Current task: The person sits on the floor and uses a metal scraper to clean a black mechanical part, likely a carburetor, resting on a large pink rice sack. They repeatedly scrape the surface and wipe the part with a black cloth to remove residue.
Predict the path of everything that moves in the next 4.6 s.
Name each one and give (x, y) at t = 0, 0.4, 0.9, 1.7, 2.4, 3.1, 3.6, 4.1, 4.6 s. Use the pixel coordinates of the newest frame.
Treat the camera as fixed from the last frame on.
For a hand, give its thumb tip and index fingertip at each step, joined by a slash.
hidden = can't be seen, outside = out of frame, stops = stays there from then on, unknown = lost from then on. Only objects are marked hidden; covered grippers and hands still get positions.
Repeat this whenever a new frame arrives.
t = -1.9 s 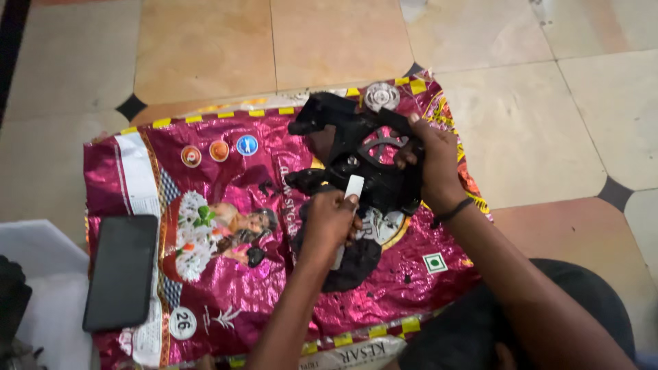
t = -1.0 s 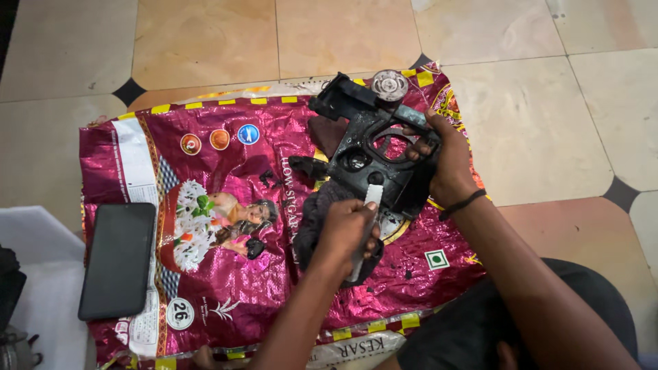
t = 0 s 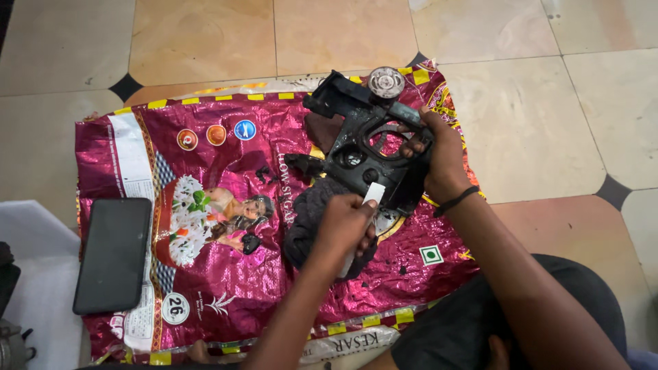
flat metal scraper: (360, 226) (359, 212) (357, 206) (347, 211) (363, 219) (364, 230) (357, 207) hidden hidden
left hand: (374, 203)/(375, 217) (374, 199)/(370, 214) (365, 192)/(360, 198) (360, 196)/(357, 215) (371, 196)/(370, 213) (371, 194)/(371, 211) (362, 188)/(359, 191) (353, 187)/(349, 188) (355, 199)/(351, 195)

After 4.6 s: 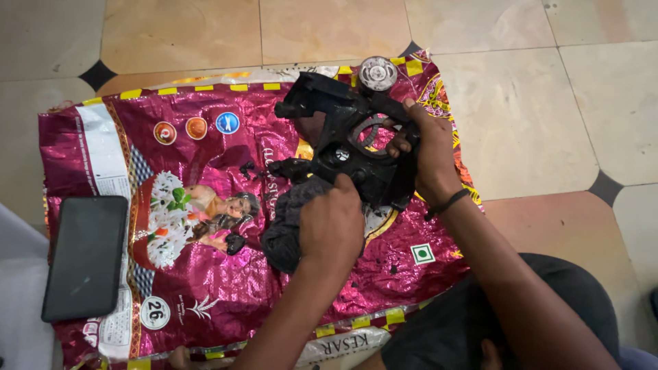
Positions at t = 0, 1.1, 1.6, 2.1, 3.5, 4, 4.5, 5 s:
black mechanical housing with holes: (357, 145) (351, 144) (348, 141) (356, 119) (349, 191) (360, 195) (377, 148) (342, 160)
flat metal scraper: hidden (347, 198) (343, 192) (228, 164) (318, 150) (347, 162) (259, 148) (211, 143)
left hand: (345, 200)/(340, 196) (355, 184)/(350, 208) (352, 180)/(337, 195) (233, 150)/(226, 156) (325, 150)/(320, 139) (353, 166)/(342, 160) (266, 131)/(266, 138) (212, 122)/(217, 130)
right hand: (411, 102)/(397, 118) (406, 100)/(391, 124) (404, 94)/(402, 131) (425, 94)/(415, 132) (367, 174)/(361, 144) (370, 181)/(372, 153) (411, 145)/(415, 135) (357, 219)/(356, 198)

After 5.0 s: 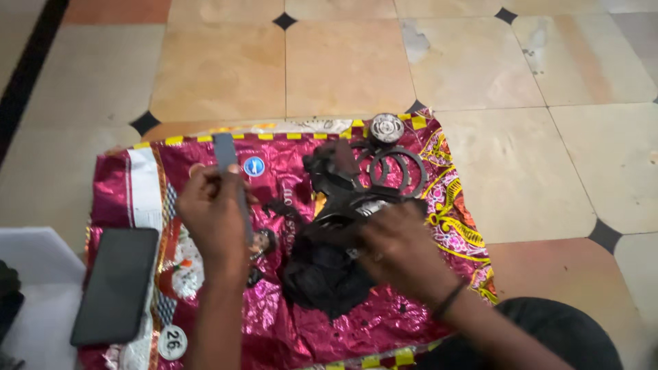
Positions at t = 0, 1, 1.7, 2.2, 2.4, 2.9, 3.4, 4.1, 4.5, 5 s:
black mechanical housing with holes: (350, 201) (356, 223) (356, 214) (358, 214) (359, 214) (357, 213) (355, 213) (357, 205) (357, 200) (359, 191)
flat metal scraper: (234, 185) (338, 232) (355, 227) (354, 230) (358, 231) (351, 232) (355, 238) (341, 207) (353, 230) (354, 229)
left hand: (237, 167)/(240, 174) (330, 233)/(335, 219) (359, 226)/(346, 218) (355, 219)/(357, 218) (361, 224)/(362, 220) (353, 223)/(351, 219) (357, 219)/(354, 219) (342, 204)/(343, 197) (359, 226)/(360, 218) (364, 228)/(368, 219)
right hand: (363, 256)/(362, 236) (376, 215)/(382, 194) (372, 201)/(385, 190) (370, 196)/(384, 193) (372, 194)/(385, 191) (371, 193)/(384, 188) (368, 193)/(383, 186) (383, 180)/(397, 173) (380, 176)/(395, 170) (387, 167)/(402, 161)

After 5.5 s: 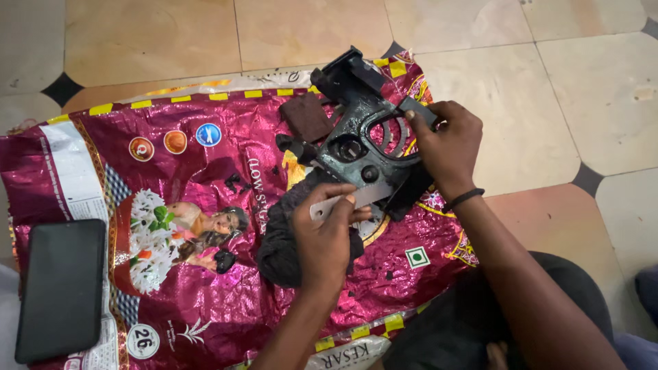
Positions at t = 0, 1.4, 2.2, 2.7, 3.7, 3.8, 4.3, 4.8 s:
flat metal scraper: (351, 201) (330, 185) (314, 185) (346, 192) (353, 176) (350, 172) (348, 179) (341, 171)
left hand: (348, 196)/(355, 190) (333, 184)/(340, 175) (312, 185)/(319, 176) (345, 197)/(351, 185) (348, 176)/(351, 165) (347, 174)/(350, 164) (349, 180)/(352, 169) (336, 172)/(339, 162)
right hand: (410, 114)/(426, 111) (397, 114)/(414, 110) (398, 112)/(414, 108) (417, 113)/(408, 107) (421, 98)/(413, 113) (427, 95)/(415, 112) (422, 96)/(407, 103) (423, 98)/(410, 109)

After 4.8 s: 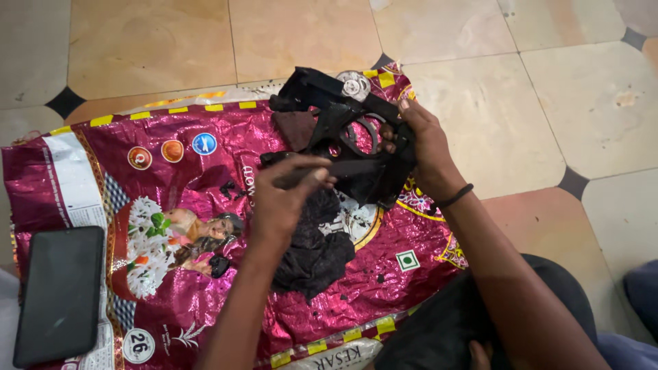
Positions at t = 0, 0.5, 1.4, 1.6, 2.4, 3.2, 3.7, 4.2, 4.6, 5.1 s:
black mechanical housing with holes: (347, 142) (342, 146) (345, 144) (337, 143) (356, 129) stops
flat metal scraper: (327, 173) (327, 185) (332, 183) (286, 175) (204, 192) (221, 180) (250, 190) (199, 175) (217, 194) (238, 155)
black cloth rag: (308, 252) (308, 252) (308, 252) (308, 252) (295, 216) (333, 206) (317, 209) (341, 187) (299, 220) (283, 240)
left hand: (323, 174)/(326, 164) (334, 186)/(337, 176) (338, 185)/(340, 173) (286, 169)/(286, 164) (204, 179)/(210, 179) (213, 175)/(220, 169) (259, 182)/(262, 178) (182, 166)/(185, 163) (216, 181)/(215, 175) (224, 158)/(207, 144)
right hand: (404, 104)/(393, 114) (400, 111)/(378, 113) (404, 109)/(382, 114) (398, 108)/(381, 124) (297, 234)/(299, 199) (321, 198)/(323, 170) (310, 209)/(310, 171) (332, 178)/(341, 147) (304, 209)/(298, 183) (301, 241)/(302, 192)

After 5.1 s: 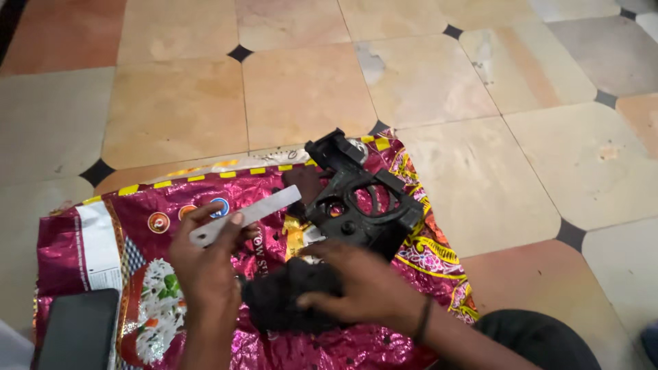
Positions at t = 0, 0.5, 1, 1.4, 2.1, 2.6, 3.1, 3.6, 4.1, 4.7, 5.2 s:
black mechanical housing with holes: (353, 203) (342, 193) (334, 209) (337, 205) (330, 211) (336, 222) (343, 224) (345, 226) (346, 225) (342, 216) (335, 214)
flat metal scraper: (247, 216) (271, 210) (290, 216) (302, 210) (288, 211) (269, 217) (289, 207) (296, 214) (309, 214) (302, 206) (296, 207)
black cloth rag: (290, 297) (311, 304) stops
left hand: (234, 219)/(219, 207) (269, 210)/(261, 206) (292, 219)/(291, 206) (301, 213)/(299, 200) (291, 216)/(292, 203) (263, 218)/(259, 211) (286, 216)/(283, 199) (298, 218)/(295, 202) (312, 215)/(308, 203) (303, 217)/(299, 205) (289, 213)/(296, 203)
right hand: (307, 299)/(307, 249) (367, 187)/(371, 182) (356, 194)/(363, 172) (361, 185)/(363, 174) (363, 182)/(363, 190) (377, 185)/(372, 194) (370, 189)/(363, 195) (375, 185)/(370, 198) (371, 192)/(364, 191) (363, 188)/(362, 196) (364, 185)/(360, 195)

